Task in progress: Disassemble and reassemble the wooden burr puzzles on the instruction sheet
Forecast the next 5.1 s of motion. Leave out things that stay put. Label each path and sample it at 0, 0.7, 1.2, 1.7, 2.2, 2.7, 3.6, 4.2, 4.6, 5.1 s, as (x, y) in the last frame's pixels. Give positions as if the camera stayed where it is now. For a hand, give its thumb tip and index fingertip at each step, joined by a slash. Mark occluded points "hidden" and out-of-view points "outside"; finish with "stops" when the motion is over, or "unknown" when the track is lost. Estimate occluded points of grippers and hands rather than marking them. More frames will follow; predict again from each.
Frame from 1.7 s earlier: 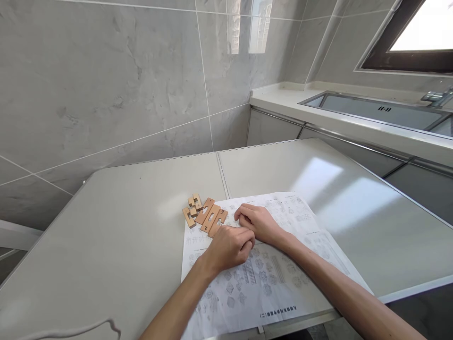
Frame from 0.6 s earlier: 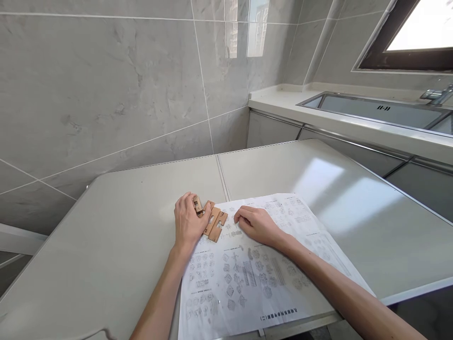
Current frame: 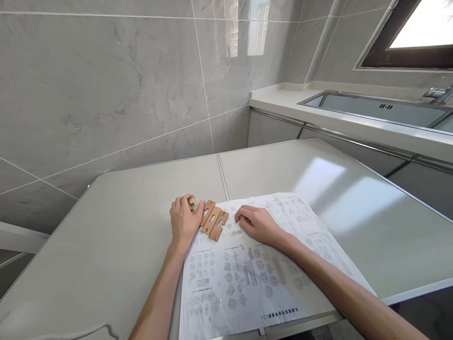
pale wooden block burr puzzle: (192, 204) (186, 205) (220, 221) (232, 228) (235, 215) (239, 211) (236, 214) (238, 216) (238, 217) (236, 208)
left hand: (202, 201)/(195, 198) (194, 199)/(191, 201) (228, 218)/(225, 205) (246, 230)/(237, 203) (243, 223)/(234, 199) (215, 202)/(227, 201) (216, 199)/(232, 219) (243, 214)/(236, 211) (244, 214)/(238, 213) (229, 203)/(228, 207)
right hand: (244, 218)/(238, 224) (244, 219)/(238, 225) (233, 215)/(223, 219) (234, 215)/(225, 226) (240, 204)/(227, 211) (244, 198)/(234, 208) (245, 198)/(234, 208) (242, 205)/(243, 221) (241, 205)/(242, 222) (247, 197)/(239, 207)

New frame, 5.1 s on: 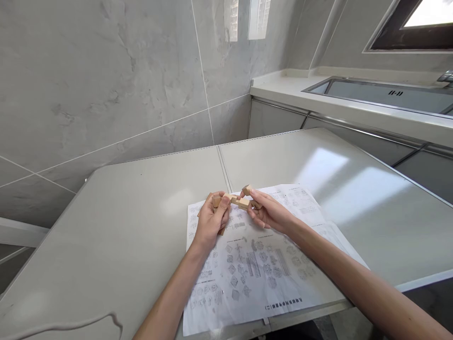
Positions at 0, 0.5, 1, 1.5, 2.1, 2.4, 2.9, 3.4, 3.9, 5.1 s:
pale wooden block burr puzzle: (238, 200) (244, 201) (242, 201) (242, 213) (238, 213) (237, 212) (238, 209) (239, 209) (240, 216) (240, 200)
left hand: (230, 195)/(229, 199) (237, 196)/(242, 203) (235, 196)/(239, 204) (237, 197)/(240, 208) (239, 200)/(243, 207) (238, 198)/(241, 207) (238, 199)/(242, 205) (248, 208)/(247, 208) (256, 215)/(251, 206) (238, 198)/(235, 199)
right hand: (249, 189)/(241, 199) (256, 186)/(251, 199) (252, 194)/(253, 204) (251, 218)/(249, 215) (244, 206)/(244, 205) (244, 206)/(244, 206) (244, 202)/(243, 202) (245, 200)/(243, 202) (242, 212)/(239, 207) (260, 178)/(261, 190)

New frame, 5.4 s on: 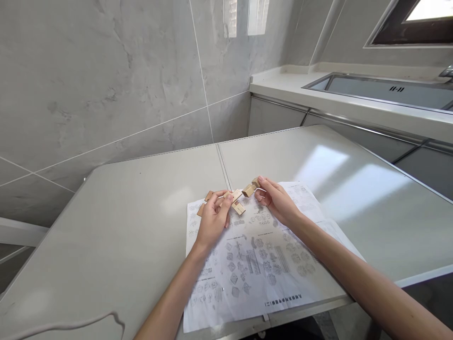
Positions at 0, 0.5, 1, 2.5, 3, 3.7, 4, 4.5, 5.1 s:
pale wooden block burr puzzle: (239, 199) (234, 200) (232, 197) (245, 209) (245, 209) (239, 205) (241, 204) (258, 177) (276, 177)
left hand: (233, 193)/(234, 197) (226, 191)/(229, 199) (224, 190)/(228, 193) (259, 220)/(251, 197) (262, 223)/(251, 198) (256, 215)/(244, 195) (254, 216)/(244, 191) (238, 203)/(231, 189) (237, 203)/(231, 192)
right hand: (258, 177)/(258, 189) (253, 182)/(250, 187) (249, 193)/(243, 189) (248, 201)/(260, 223) (248, 197)/(242, 226) (246, 196)/(258, 215) (245, 195)/(261, 215) (257, 178)/(257, 187) (273, 178)/(272, 180)

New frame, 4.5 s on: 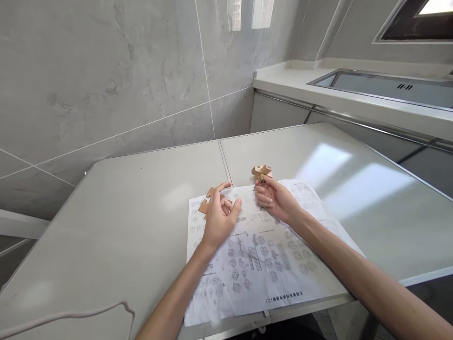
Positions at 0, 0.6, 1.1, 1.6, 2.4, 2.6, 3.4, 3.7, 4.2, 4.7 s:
pale wooden block burr puzzle: (261, 174) (278, 173) stops
flat slotted wooden piece: (214, 206) (214, 206) (214, 206) (214, 206) (214, 206) (214, 206) (214, 206) (214, 206) (230, 201) (234, 202)
flat notched wooden piece: hidden hidden hidden hidden (230, 216) (232, 217) (233, 215) (234, 212) (237, 204) (244, 207)
left hand: (240, 199)/(233, 185) (239, 200)/(233, 189) (239, 200)/(234, 190) (229, 195)/(229, 191) (230, 198)/(224, 186) (220, 193)/(225, 188) (215, 194)/(216, 200) (212, 193)/(214, 198) (227, 198)/(224, 204) (230, 199)/(224, 209)
right hand: (260, 175)/(260, 184) (275, 175)/(275, 177) (279, 176)/(279, 176) (276, 171)/(278, 177) (247, 190)/(253, 194) (241, 199)/(244, 201) (231, 234)/(232, 200) (234, 227)/(233, 198) (237, 215)/(236, 193) (240, 220)/(247, 204)

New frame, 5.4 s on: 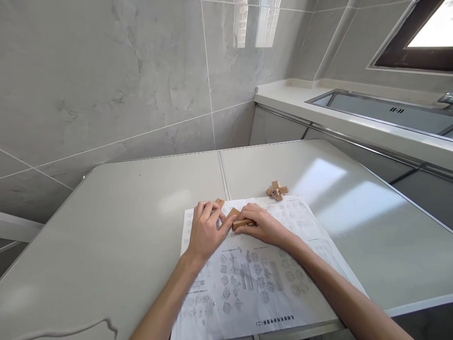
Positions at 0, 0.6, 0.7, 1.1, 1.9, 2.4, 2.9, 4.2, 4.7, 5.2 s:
flat slotted wooden piece: (229, 216) (227, 205) (228, 202) (227, 199) (239, 193) (234, 193) (233, 192) (235, 194) (234, 194) (226, 190)
flat notched wooden piece: (243, 223) (241, 213) (241, 213) (241, 216) (236, 217) (234, 216) (233, 218) (233, 217) (233, 217) (227, 211)
left hand: (233, 215)/(225, 224) (229, 212)/(238, 202) (229, 212)/(239, 201) (228, 212)/(238, 199) (228, 214)/(236, 197) (225, 216)/(233, 198) (225, 216)/(233, 198) (225, 217)/(233, 200) (225, 217)/(232, 199) (219, 211)/(226, 194)
right hand: (233, 230)/(240, 229) (235, 216)/(243, 226) (239, 211)/(238, 223) (240, 207)/(239, 222) (238, 207)/(242, 225) (236, 207)/(241, 225) stops

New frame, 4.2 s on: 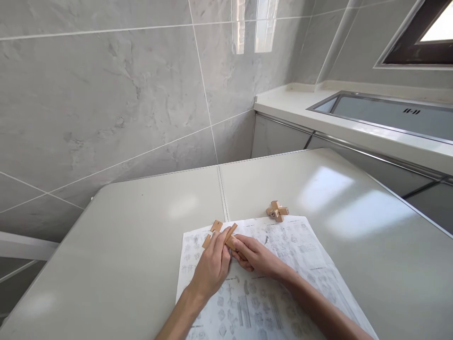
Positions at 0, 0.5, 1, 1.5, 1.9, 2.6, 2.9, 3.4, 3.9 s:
flat notched wooden piece: (213, 232) (213, 232) (213, 232) (213, 232) (213, 232) (213, 232) (212, 235) (212, 231) (224, 231)
flat slotted wooden piece: (229, 234) (229, 233) (221, 230) (227, 232) (230, 235) (230, 234) (236, 225) stops
flat notched wooden piece: (233, 244) (233, 245) (226, 238) (229, 240) (223, 231) (228, 233) (237, 229) (239, 227) (240, 233)
left hand: (225, 245)/(233, 226) (225, 245)/(231, 225) (218, 240)/(225, 221) (224, 243)/(231, 224) (228, 244)/(235, 225) (223, 245)/(222, 226) (215, 236)/(206, 234) (213, 232)/(207, 244) (214, 230)/(220, 241)
right hand: (231, 237)/(239, 255) (230, 237)/(237, 254) (230, 240)/(239, 255) (231, 239)/(239, 255) (231, 238)/(240, 253) (234, 236)/(236, 251) (241, 226)/(234, 236) stops

